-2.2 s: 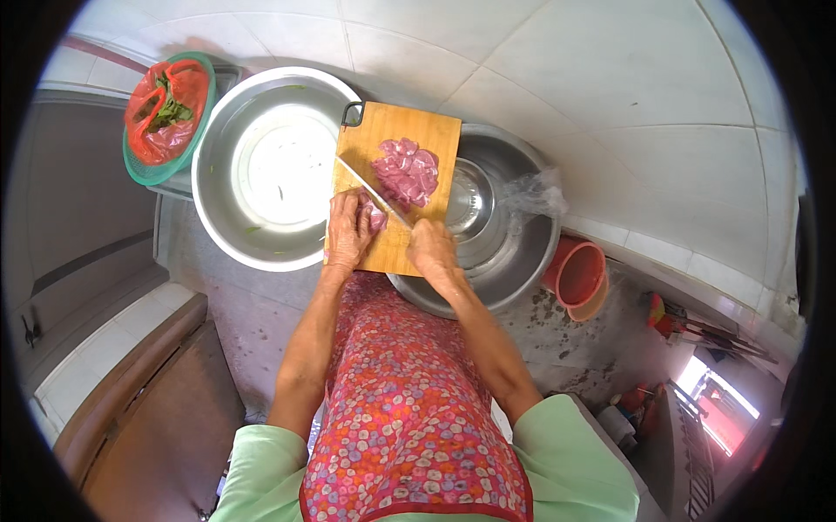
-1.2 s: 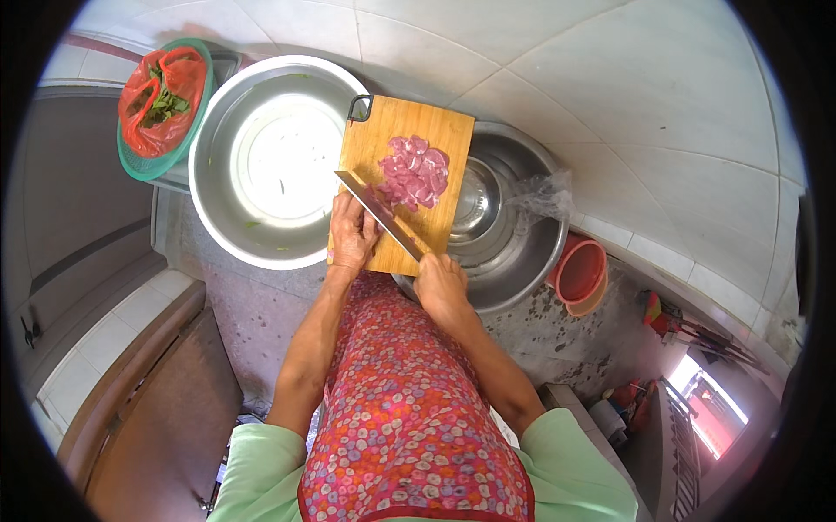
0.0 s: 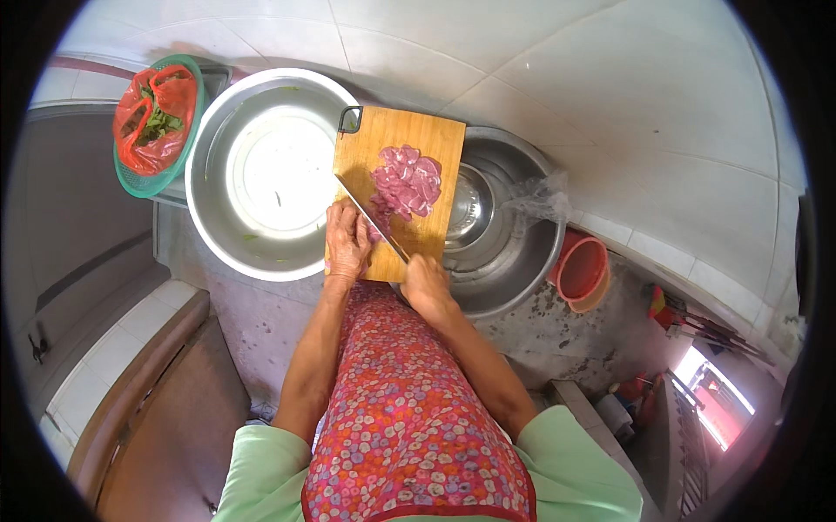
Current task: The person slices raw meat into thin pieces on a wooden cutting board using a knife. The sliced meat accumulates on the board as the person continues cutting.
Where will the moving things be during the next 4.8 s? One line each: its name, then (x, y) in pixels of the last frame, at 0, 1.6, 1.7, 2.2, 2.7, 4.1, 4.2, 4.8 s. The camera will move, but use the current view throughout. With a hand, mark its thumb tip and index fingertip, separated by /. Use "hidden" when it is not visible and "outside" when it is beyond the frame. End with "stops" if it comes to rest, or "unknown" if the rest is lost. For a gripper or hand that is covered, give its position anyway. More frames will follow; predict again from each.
steel cleaver knife: (374, 219) (359, 216) (359, 217) (368, 221) (353, 200) (380, 236) (379, 238) (350, 208)
left hand: (362, 217)/(361, 213) (357, 215)/(357, 205) (356, 215)/(358, 205) (356, 214)/(359, 205) (356, 217)/(358, 210) (375, 238)/(365, 217) stops
right hand: (405, 272)/(407, 264) (410, 265)/(409, 264) (409, 261)/(407, 261) (408, 266)/(406, 266) (397, 259)/(397, 250) (426, 287)/(429, 287) (424, 289)/(428, 289) (397, 258)/(398, 258)

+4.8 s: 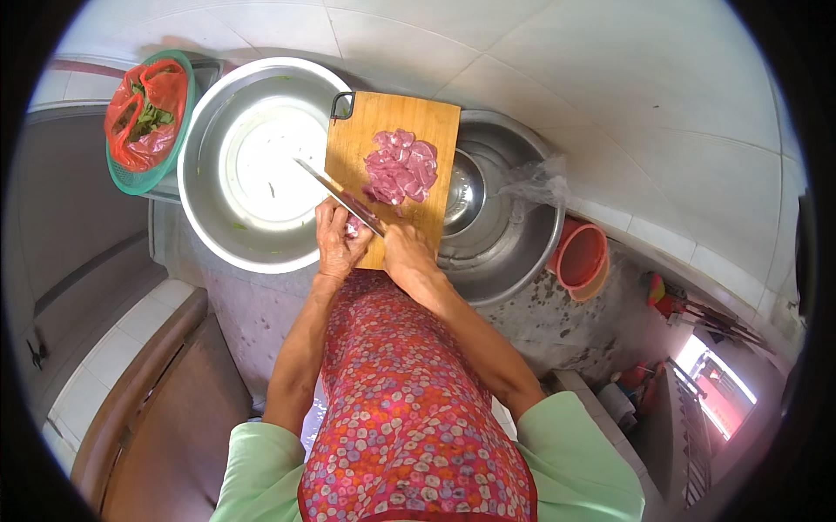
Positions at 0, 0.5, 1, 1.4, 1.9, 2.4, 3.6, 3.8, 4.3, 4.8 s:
steel cleaver knife: (342, 198) (349, 203) (355, 209) (359, 212) (340, 201) (401, 198) (388, 229) (390, 229) (380, 221) (354, 200)
chunk of raw meat: (350, 226) (351, 227) (350, 226) (352, 226) (352, 228) (344, 214) (360, 226) (361, 227) stops
left hand: (367, 222)/(355, 205) (363, 225)/(355, 215) (361, 223)/(353, 213) (362, 227)/(353, 206) (363, 231)/(349, 204) (350, 216)/(344, 207) (378, 229)/(372, 211) stops
right hand: (392, 247)/(393, 247) (396, 262)/(397, 249) (396, 270)/(401, 258) (398, 267)/(402, 262) (392, 251)/(390, 249) (430, 255)/(435, 258) (447, 274)/(449, 275) (444, 274)/(445, 276) (428, 267)/(429, 266) (406, 244)/(405, 242)

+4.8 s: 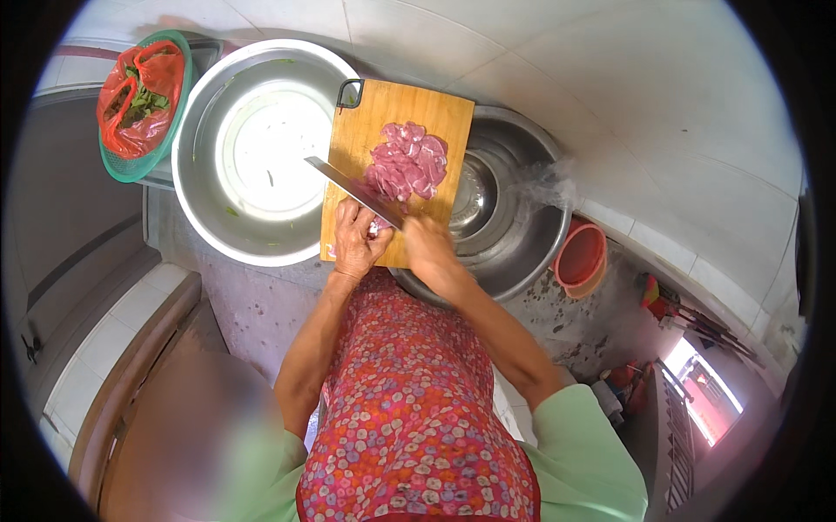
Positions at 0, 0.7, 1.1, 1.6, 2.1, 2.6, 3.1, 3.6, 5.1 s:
steel cleaver knife: (357, 193) (394, 200) (401, 211) (398, 154) (390, 149) (386, 169) (388, 173) (383, 173) (407, 118)
left hand: (381, 227)/(378, 210) (386, 221)/(378, 208) (382, 227)/(377, 204) (341, 251)/(350, 223) (355, 208)/(346, 186) (371, 203)/(363, 191) (382, 216)/(366, 194) (382, 218)/(370, 203) (381, 223)/(375, 204)
right hand: (410, 242)/(408, 239) (451, 253)/(458, 256) (447, 263)/(455, 264) (437, 211)/(451, 217) (433, 199)/(446, 206) (430, 217)/(441, 226) (435, 216)/(441, 221) (431, 219)/(447, 227) (442, 168)/(450, 178)

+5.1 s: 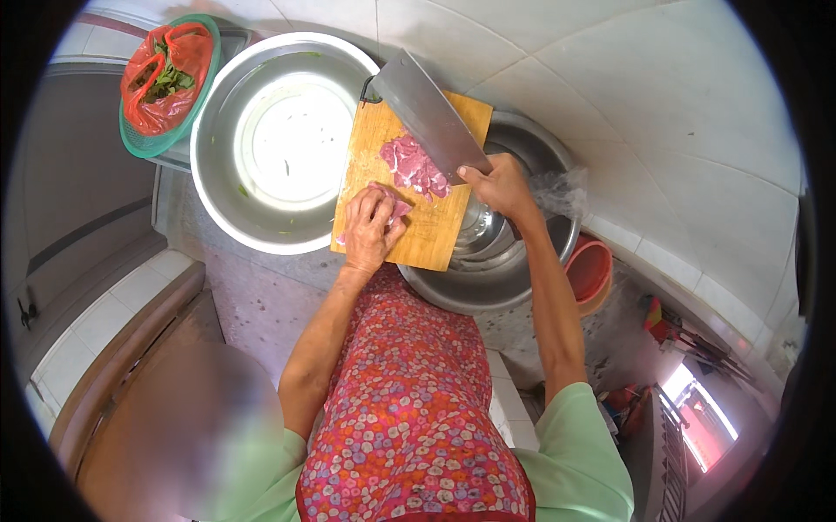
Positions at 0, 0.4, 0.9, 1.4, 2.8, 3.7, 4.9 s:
steel cleaver knife: (430, 117) (405, 207) (403, 223) (394, 211) (384, 186) (409, 184) (396, 221)
right hand: (461, 169)/(468, 180) (463, 253)/(468, 250) (453, 274)/(455, 271) (439, 267)/(442, 265) (414, 247)/(418, 245) (446, 241)/(456, 245) (459, 259)/(462, 259)

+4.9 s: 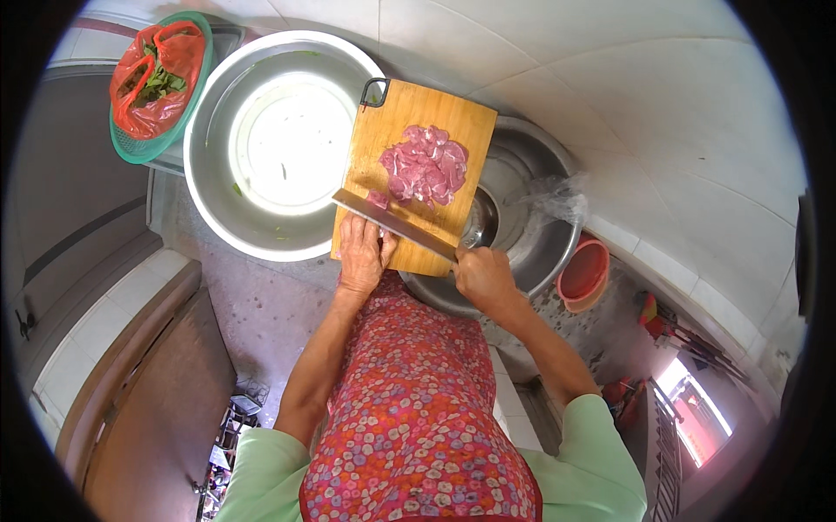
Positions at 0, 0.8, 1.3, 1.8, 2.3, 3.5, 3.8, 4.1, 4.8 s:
steel cleaver knife: (397, 226) (392, 224) (389, 218) (405, 201) (409, 222) (412, 186) (402, 232) (399, 235) (385, 222)
left hand: (388, 232)/(380, 208) (387, 222)/(376, 196) (388, 219)/(375, 197) (390, 228)/(384, 213) (395, 232)/(388, 219) (392, 235)/(396, 219) stops
right hand: (461, 264)/(463, 264) (440, 280)/(443, 275) (433, 267)/(432, 269) (452, 249)/(461, 254) (460, 271)/(465, 273) (439, 251)/(445, 252) (453, 282)/(456, 287) (452, 288)/(455, 290) (431, 275)/(434, 277)

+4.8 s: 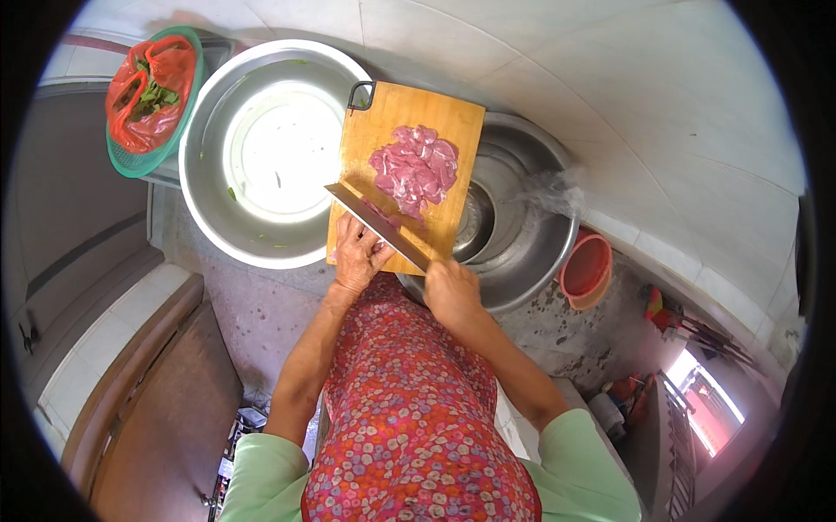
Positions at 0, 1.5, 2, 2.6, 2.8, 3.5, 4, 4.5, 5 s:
steel cleaver knife: (379, 226) (422, 214) (415, 216) (419, 211) (419, 211) (421, 205) (419, 207) (426, 232) (428, 211)
chunk of raw meat: (367, 232) (370, 226) (378, 228) (355, 220) stops
left hand: (392, 241)/(389, 223) (371, 237)/(348, 215) (390, 227)/(377, 208) (324, 219)/(334, 201) (325, 222)/(335, 201) (333, 234)/(344, 221) (373, 247)/(378, 251) (383, 214)/(382, 193) (393, 216)/(387, 199)
right hand: (428, 277)/(431, 279) (455, 275)/(461, 278) (455, 268)/(464, 270) (452, 260)/(460, 262) (453, 261)/(460, 263) (458, 254)/(466, 261) (462, 256)/(469, 259) (475, 284)/(480, 288) (470, 270)/(477, 273)

